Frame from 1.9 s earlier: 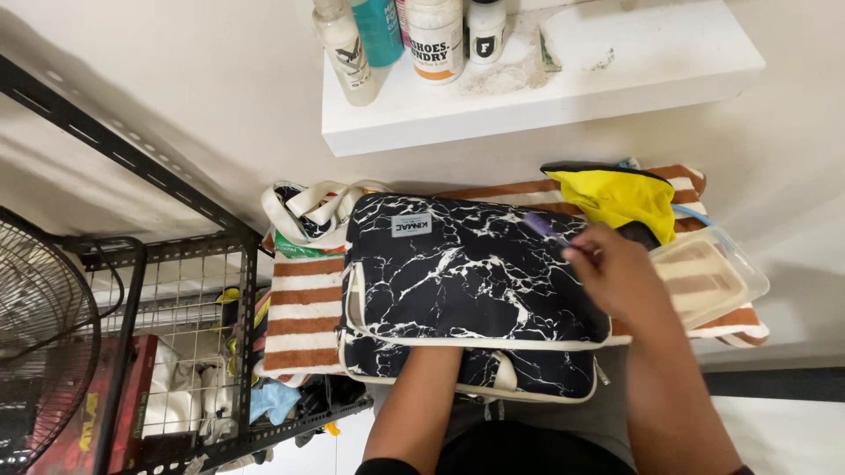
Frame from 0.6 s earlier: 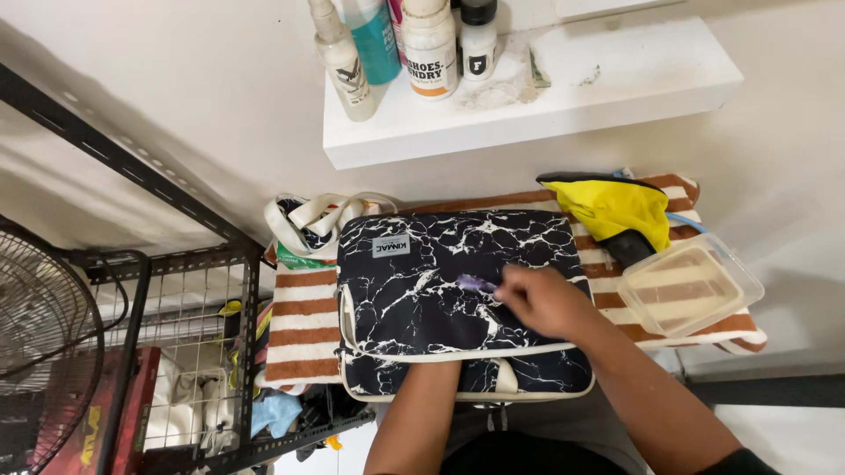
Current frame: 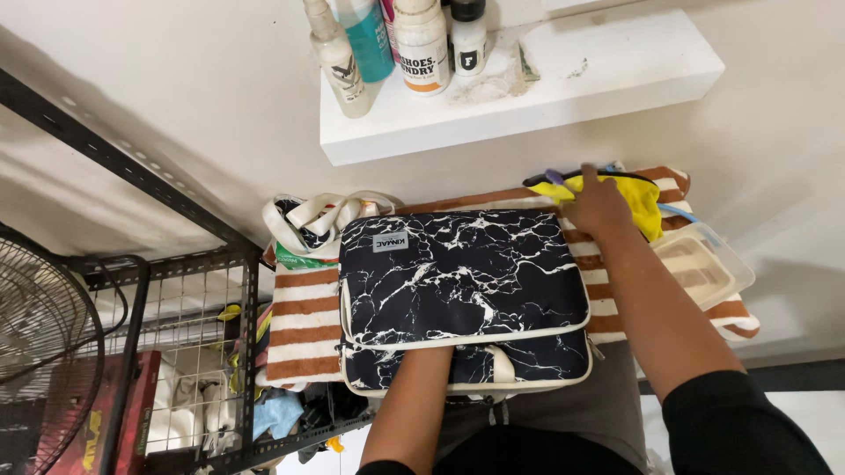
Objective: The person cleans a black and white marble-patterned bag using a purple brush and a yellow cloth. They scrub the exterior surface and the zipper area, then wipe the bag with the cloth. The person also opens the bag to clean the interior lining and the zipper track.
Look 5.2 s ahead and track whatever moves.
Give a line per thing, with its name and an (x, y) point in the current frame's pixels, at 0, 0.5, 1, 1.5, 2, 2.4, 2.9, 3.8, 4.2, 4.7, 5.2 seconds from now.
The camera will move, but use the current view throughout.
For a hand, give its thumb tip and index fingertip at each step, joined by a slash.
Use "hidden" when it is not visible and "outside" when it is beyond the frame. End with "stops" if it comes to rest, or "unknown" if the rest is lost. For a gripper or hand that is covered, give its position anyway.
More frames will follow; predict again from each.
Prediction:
purple toothbrush: (570, 189) (597, 168) (473, 322) (467, 280) (449, 335) (461, 353) (611, 216) (670, 247) (581, 222) (395, 362) (462, 327)
yellow and dark gray cloth: (613, 201) (561, 180) (463, 312) (462, 277) (432, 317) (463, 304) (578, 225) (614, 248) (541, 198) (400, 308) (446, 303)
left hand: (433, 310)/(431, 297) (438, 327)/(438, 315) (446, 316)/(446, 305) (441, 313)/(442, 301) stops
right hand: (564, 214)/(589, 177) (577, 201)/(587, 182) (481, 340)/(484, 320) (468, 300)/(480, 284) (446, 350)/(454, 330) (467, 354)/(479, 339) (592, 240)/(605, 234) (647, 246)/(647, 245) (550, 235)/(566, 202) (396, 340)/(368, 337) (456, 317)/(440, 306)

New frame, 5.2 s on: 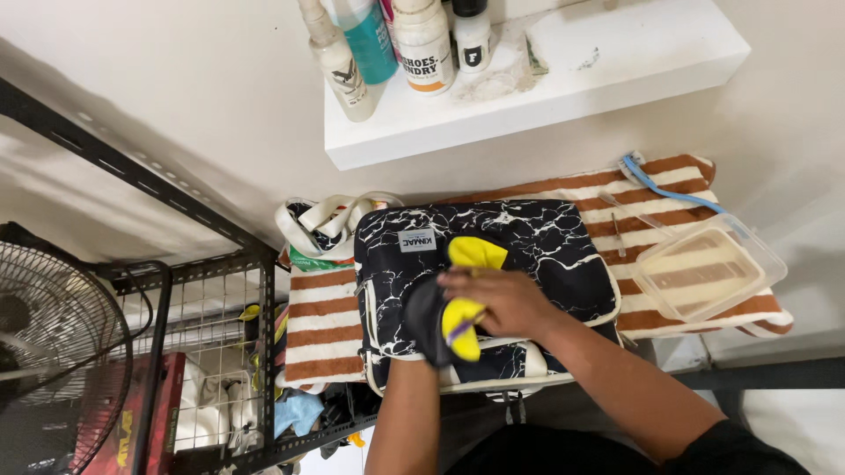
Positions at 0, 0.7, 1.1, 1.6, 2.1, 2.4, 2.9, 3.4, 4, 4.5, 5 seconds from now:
purple toothbrush: (473, 321) (450, 226) (388, 232) (399, 212) (361, 271) (363, 284) (373, 273) (383, 346) (443, 354) (444, 342) (568, 312)
yellow and dark gray cloth: (457, 297) (594, 209) stops
left hand: (416, 330)/(415, 326) (430, 394)/(434, 395) (427, 417)/(433, 422) (357, 317)/(357, 308) (358, 287)/(354, 287) (352, 302)/(351, 301) (379, 346)/(375, 349) (377, 363)/(383, 331) (389, 336)/(387, 331) (392, 323)/(390, 318) (360, 321)/(357, 317)
right hand: (467, 311)/(450, 300) (451, 228)/(446, 212) (384, 233)/(395, 226) (394, 216)/(406, 208) (375, 273)/(358, 282) (380, 276)/(368, 282) (385, 288)/(370, 285) (396, 339)/(393, 343) (431, 350)/(445, 356) (448, 344)/(456, 345) (562, 322)/(568, 319)

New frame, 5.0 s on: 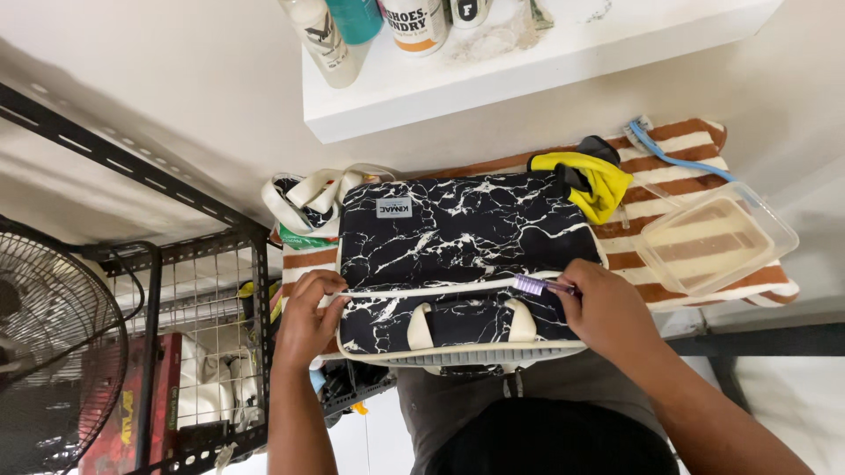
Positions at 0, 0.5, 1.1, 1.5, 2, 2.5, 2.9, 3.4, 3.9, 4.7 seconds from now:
black and white marble-patterned bag: (470, 267) (478, 265) (477, 255) (471, 255) (468, 259) (459, 259) (464, 263) (466, 263) (464, 253) (475, 240)
purple toothbrush: (565, 289) (557, 286) (659, 240) (649, 243) (639, 186) (710, 240) (716, 234) (604, 254) (601, 235) (630, 240)
left hand: (350, 303)/(347, 299) (510, 296)/(505, 285) (494, 291)/(484, 286) (541, 307)/(503, 289) (557, 293)/(532, 294) (512, 303)/(494, 299) (534, 286)/(505, 288) (545, 271)/(520, 281) (560, 235)/(537, 242) (356, 270)/(348, 277)
right hand: (559, 299)/(565, 295) (555, 289)/(560, 290) (633, 248)/(645, 251) (613, 244)/(620, 249) (605, 193)/(610, 201) (722, 250)/(714, 250) (728, 250)/(720, 248) (594, 260)/(609, 265) (584, 228)/(597, 240) (602, 275)/(614, 240)

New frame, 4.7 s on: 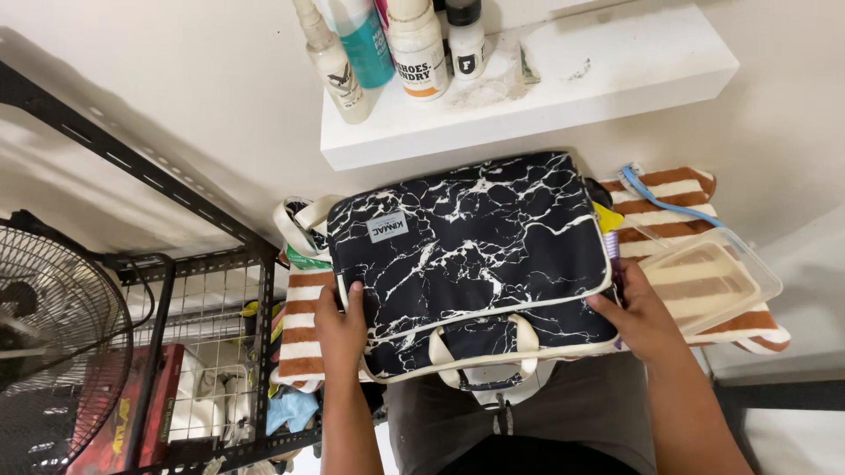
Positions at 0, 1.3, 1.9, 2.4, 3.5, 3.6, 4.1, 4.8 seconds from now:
black and white marble-patterned bag: (470, 267) (471, 233) (468, 233) (492, 265) stops
purple toothbrush: (617, 274) (706, 303) (652, 281) (514, 315) (504, 300) (486, 326) (485, 332) (671, 292)
left hand: (357, 288)/(349, 295) (382, 300)/(349, 291) (475, 326)/(467, 325) (449, 271)/(493, 302) (423, 268)/(488, 290) (420, 268)/(486, 288) (439, 274)/(482, 290) (499, 333)/(472, 362)
right hand: (590, 306)/(601, 273) (731, 321)/(713, 316) (655, 304)/(658, 291) (518, 325)/(522, 321) (495, 319)/(509, 325) (489, 333)/(502, 340) (493, 331)/(500, 343) (699, 315)/(681, 306)

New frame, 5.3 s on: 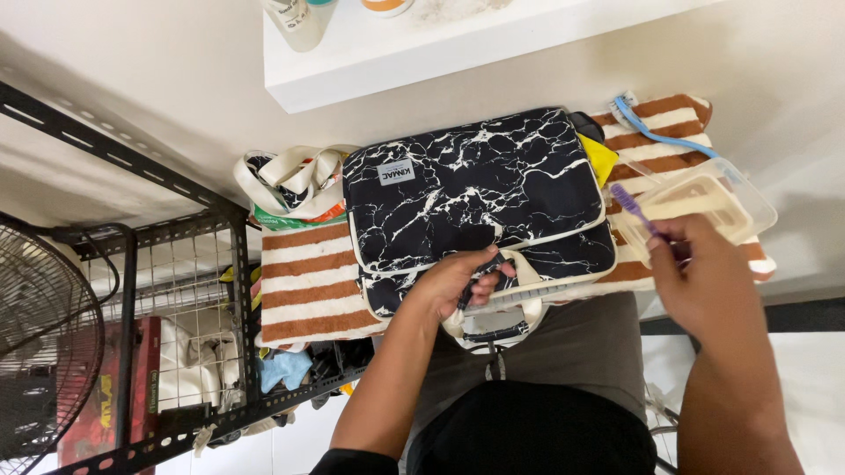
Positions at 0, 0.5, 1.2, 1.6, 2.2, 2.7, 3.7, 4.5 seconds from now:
purple toothbrush: (650, 227) (555, 249) (530, 222) (536, 221) (528, 223) (532, 238) (526, 223) (528, 242)
left hand: (500, 255)/(518, 281) (502, 237)/(496, 241) stops
right hand: (654, 254)/(654, 242) (559, 258)/(560, 258) (526, 243)/(534, 241) (533, 243)/(543, 241) (523, 243)/(533, 238) (524, 246)/(542, 241) (523, 247)/(533, 242) (522, 245)/(535, 240)

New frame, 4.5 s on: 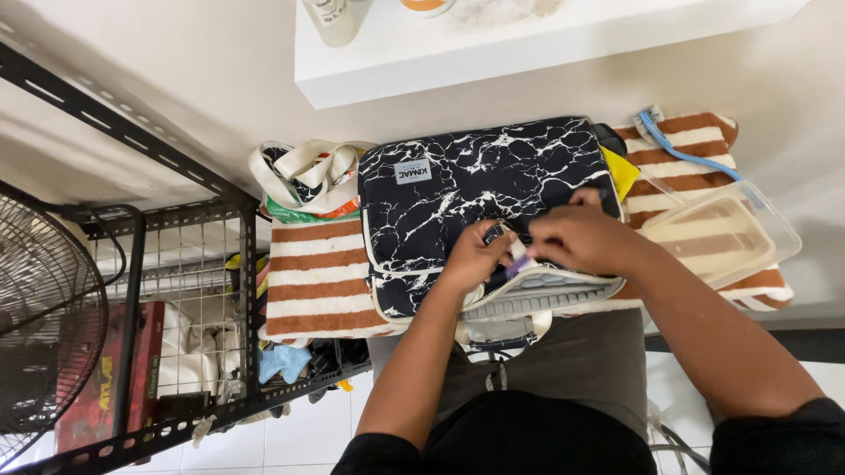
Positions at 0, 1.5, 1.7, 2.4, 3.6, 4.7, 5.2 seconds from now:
purple toothbrush: (541, 251) (544, 255) (543, 255) (709, 215) (567, 285) (555, 263) (563, 239)
left hand: (513, 241)/(512, 251) (513, 242)/(513, 251) (514, 242)/(513, 251) (525, 236)/(526, 264) (526, 255)/(517, 255) (533, 252)/(539, 251) (532, 251)/(539, 249)
right hand: (535, 254)/(548, 249) (534, 264)/(551, 257) (530, 272)/(545, 265) (663, 221)/(687, 239) (572, 302)/(571, 296) (548, 262)/(562, 258) (552, 268)/(560, 266)

